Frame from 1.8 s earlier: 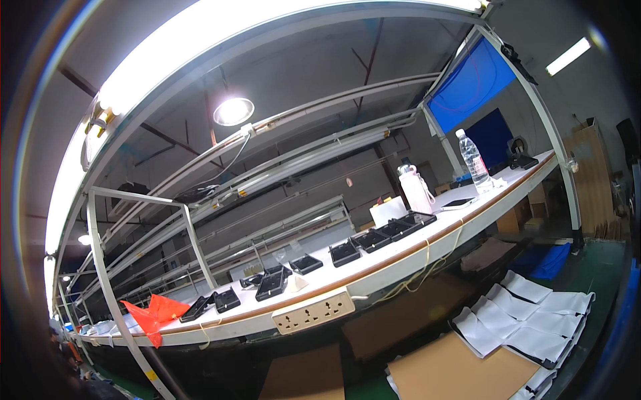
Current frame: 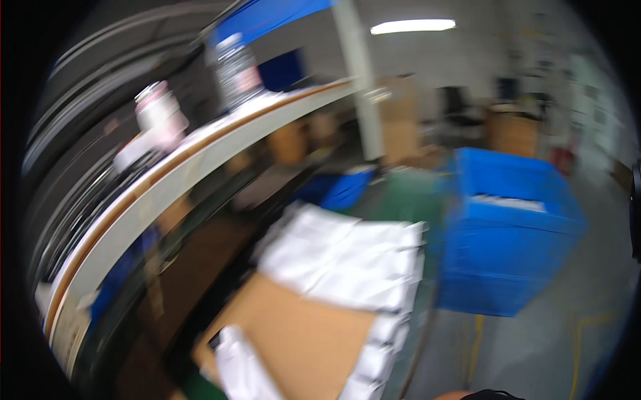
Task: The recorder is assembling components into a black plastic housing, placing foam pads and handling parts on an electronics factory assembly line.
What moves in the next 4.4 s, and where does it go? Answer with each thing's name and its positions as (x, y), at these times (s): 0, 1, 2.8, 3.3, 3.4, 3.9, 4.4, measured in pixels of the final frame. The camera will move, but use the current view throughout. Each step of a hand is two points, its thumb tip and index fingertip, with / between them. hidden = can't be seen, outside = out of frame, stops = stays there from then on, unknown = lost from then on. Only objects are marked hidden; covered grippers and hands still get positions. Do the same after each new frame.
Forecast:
black plastic housing: (238, 368) outside outside outside stops

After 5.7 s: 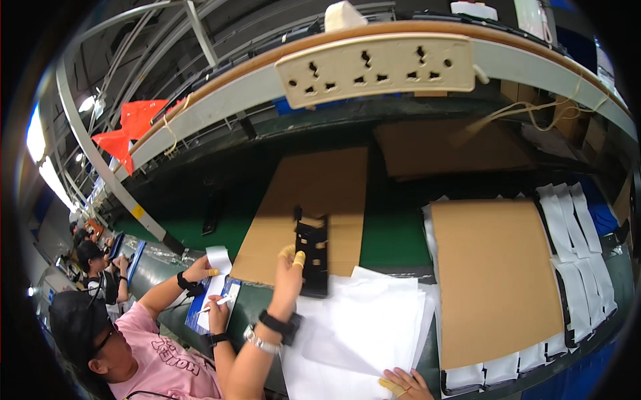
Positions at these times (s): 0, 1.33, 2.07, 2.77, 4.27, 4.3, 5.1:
black plastic housing: (312, 255) (297, 215) stops
black plastic housing: hidden (484, 242) (251, 277) (301, 314) (334, 275) (324, 281) (320, 347)
white foam sleeve: (573, 300) (512, 245) (263, 289) (319, 324) (346, 281) (337, 291) (378, 338)
left hand: (308, 257)/(305, 252) (472, 253)/(465, 227) (250, 332)/(261, 332) (310, 352)/(317, 336) (312, 327)/(308, 298) (307, 336)/(301, 304) (388, 388)/(382, 369)
right hand: outside/(387, 380) outside/(365, 380) outside/(390, 378) outside/(388, 377) outside/(388, 381) outside/(388, 381) (395, 399)/(393, 380)

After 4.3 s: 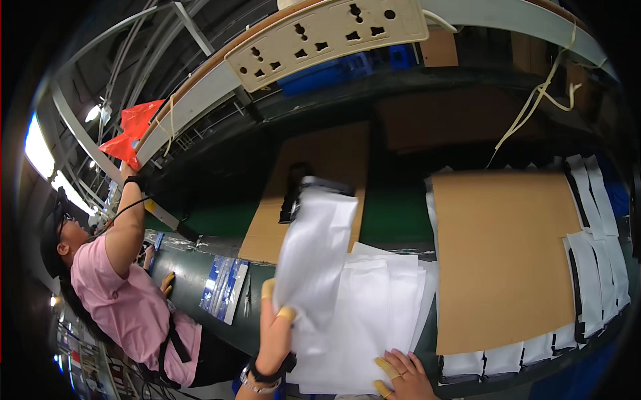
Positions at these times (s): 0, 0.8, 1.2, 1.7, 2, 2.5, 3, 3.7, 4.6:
black plastic housing: (314, 255) (312, 323) (307, 323) (269, 323) (289, 329) (285, 307) (286, 304) (289, 303) (315, 199)
white foam sleeve: (314, 265) (347, 316) (339, 320) (311, 343) stops
left hand: (294, 311)/(289, 279) (378, 368)/(374, 348) (359, 365)/(354, 340) (250, 357)/(288, 329) (251, 376)/(324, 351) (248, 356)/(324, 325) (242, 304)/(302, 278) (253, 303)/(312, 277) (325, 226)/(308, 215)

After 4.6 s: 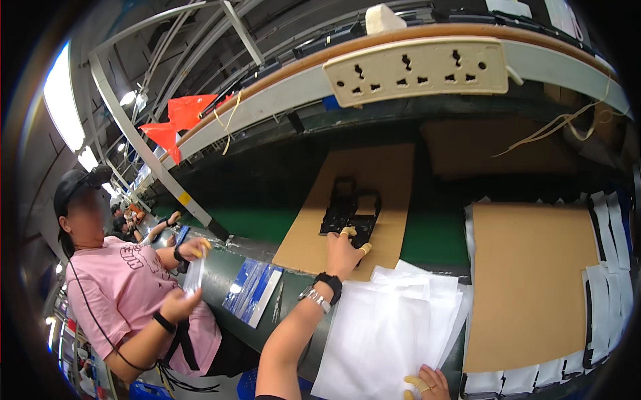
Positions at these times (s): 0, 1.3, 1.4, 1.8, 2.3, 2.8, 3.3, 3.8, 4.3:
black plastic housing: hidden hidden hidden hidden hidden (595, 322) (585, 334) (570, 319) (384, 322)
white foam sleeve: (373, 340) (373, 340) (373, 340) (363, 347) (406, 317) stops
white foam sleeve: (597, 312) (597, 312) (597, 312) (597, 312) (597, 312) (597, 312) (584, 331) (571, 317) (374, 331)
left hand: (368, 247)/(352, 234) (339, 353)/(323, 321) (325, 346)/(296, 319) (347, 323)/(333, 297) (403, 341)/(416, 315) (426, 329)/(436, 305) (565, 326)/(578, 298) (544, 327)/(552, 294) (373, 371)/(367, 361)
right hand: (409, 395)/(413, 380) (410, 393)/(412, 375) (408, 395)/(410, 374) (411, 392)/(418, 368) (409, 395)/(417, 370) (400, 392)/(403, 368) (389, 380)/(392, 364) (402, 393)/(404, 371) (403, 393)/(411, 369)

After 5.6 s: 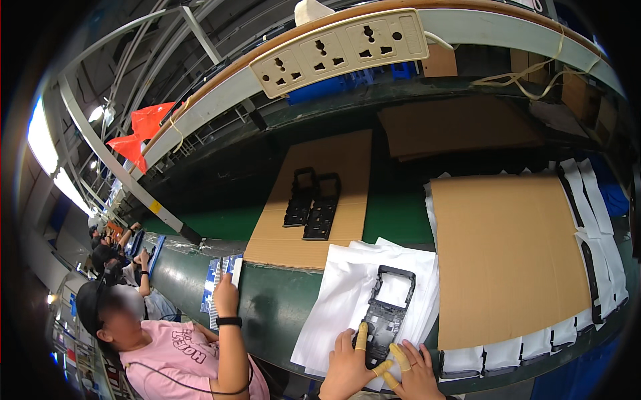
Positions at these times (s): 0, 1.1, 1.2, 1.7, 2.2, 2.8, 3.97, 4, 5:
black plastic housing: (387, 316) (318, 300) (317, 286) (317, 283) (310, 303) (328, 268) (320, 270) (320, 269) (315, 266)
left hand: (392, 361)/(365, 327) (272, 337)/(350, 313) (275, 307)/(352, 286) (284, 297)/(345, 272) (273, 318)/(342, 290) (302, 294)/(353, 268) (302, 293)/(350, 266) (297, 293)/(349, 266) (274, 301)/(338, 276)

